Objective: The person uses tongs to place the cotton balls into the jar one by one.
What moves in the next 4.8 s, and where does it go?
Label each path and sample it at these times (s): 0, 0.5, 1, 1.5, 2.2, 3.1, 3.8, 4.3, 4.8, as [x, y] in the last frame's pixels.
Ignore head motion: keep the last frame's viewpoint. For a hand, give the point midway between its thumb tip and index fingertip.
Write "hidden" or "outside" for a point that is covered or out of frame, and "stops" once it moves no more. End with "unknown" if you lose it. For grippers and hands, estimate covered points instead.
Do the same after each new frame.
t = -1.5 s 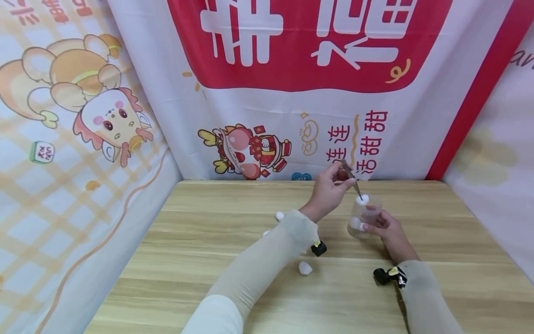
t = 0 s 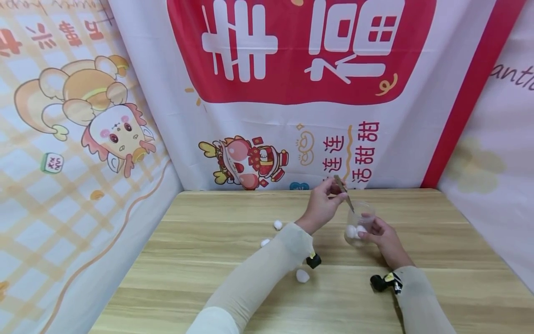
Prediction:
metal tweezers: [345, 193] [342, 190] [330, 193] [323, 198] [312, 204] [303, 211] [296, 218] [293, 227] [292, 236]
left hand: [342, 189] [339, 187] [328, 189] [320, 194] [309, 199] [301, 206] [293, 213] [291, 223] [291, 233]

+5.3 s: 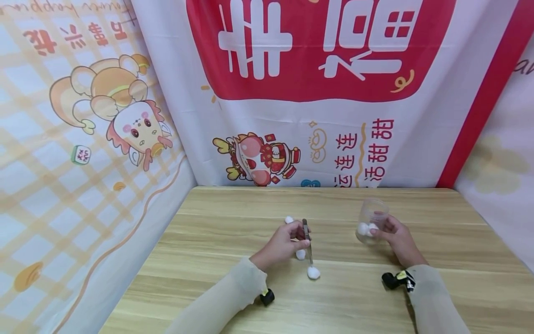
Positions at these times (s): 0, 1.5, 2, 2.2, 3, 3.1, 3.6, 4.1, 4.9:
metal tweezers: [308, 241] [313, 247] [309, 236] [308, 232] [305, 220] [306, 218] [307, 210] [319, 203] [328, 198]
white cotton ball: [314, 273] [315, 275] [314, 266] [314, 261] [314, 247] [315, 245] [319, 238] [331, 231] [341, 226]
left hand: [306, 237] [311, 244] [307, 234] [306, 230] [303, 216] [302, 213] [304, 205] [315, 199] [324, 193]

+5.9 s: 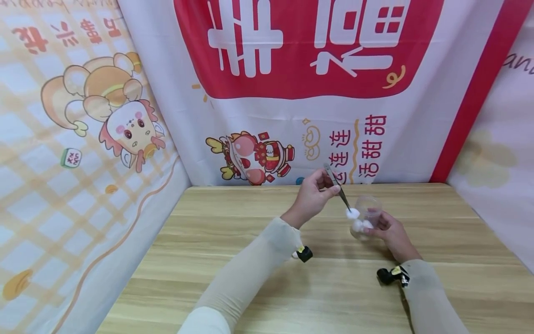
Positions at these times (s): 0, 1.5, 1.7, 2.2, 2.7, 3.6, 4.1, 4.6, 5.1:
metal tweezers: [338, 187] [353, 181] [353, 183] [353, 188] [354, 192] [353, 191] [351, 190] [347, 187] [341, 185]
white cotton ball: [353, 214] [370, 203] [369, 204] [366, 210] [365, 217] [361, 222] stops
left hand: [334, 183] [348, 177] [349, 179] [350, 183] [352, 188] [349, 186] [347, 184] [344, 182] [337, 180]

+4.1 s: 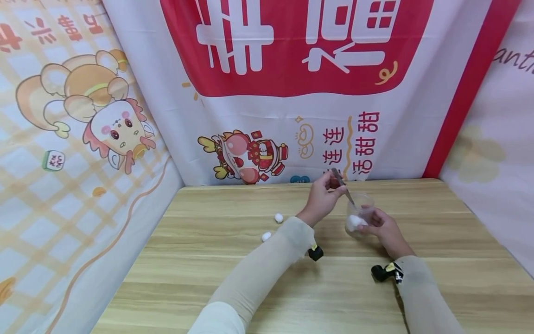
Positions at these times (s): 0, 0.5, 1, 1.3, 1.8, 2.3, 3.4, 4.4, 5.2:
metal tweezers: [345, 188] [341, 185] [334, 183] [326, 186] [320, 191] [313, 201] [298, 207] [293, 212] [293, 209]
left hand: [341, 182] [337, 180] [330, 178] [323, 181] [317, 187] [308, 195] [295, 201] [289, 207] [289, 204]

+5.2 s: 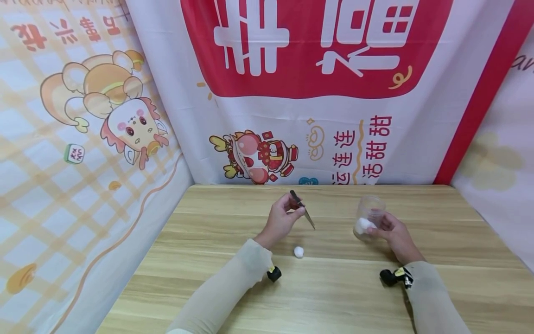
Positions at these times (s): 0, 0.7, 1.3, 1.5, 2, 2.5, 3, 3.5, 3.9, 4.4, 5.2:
metal tweezers: [303, 210] [301, 206] [295, 209] [293, 210] [290, 215] [288, 220] [288, 226] [290, 230] [292, 232] [293, 232] [293, 225]
left hand: [299, 204] [298, 201] [291, 203] [289, 205] [286, 209] [285, 214] [284, 220] [287, 225] [290, 227] [291, 227] [290, 221]

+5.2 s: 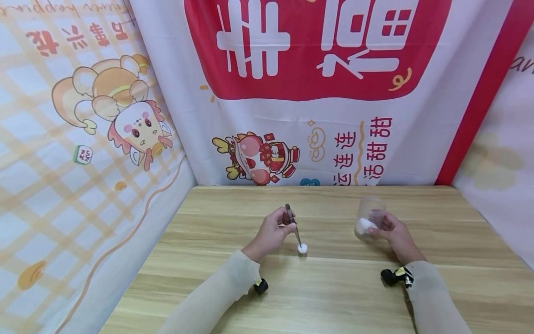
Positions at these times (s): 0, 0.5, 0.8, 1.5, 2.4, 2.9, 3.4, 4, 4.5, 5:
metal tweezers: [295, 225] [296, 217] [298, 213] [290, 227] [292, 238] [292, 226] [298, 215] [313, 205] [324, 197] [338, 190]
white cotton ball: [302, 248] [303, 241] [295, 254] [295, 254] [292, 261] [295, 250] [305, 238] [323, 227] [335, 220] [347, 212]
left hand: [291, 221] [293, 213] [295, 208] [289, 221] [290, 235] [290, 222] [297, 211] [310, 201] [322, 194] [334, 188]

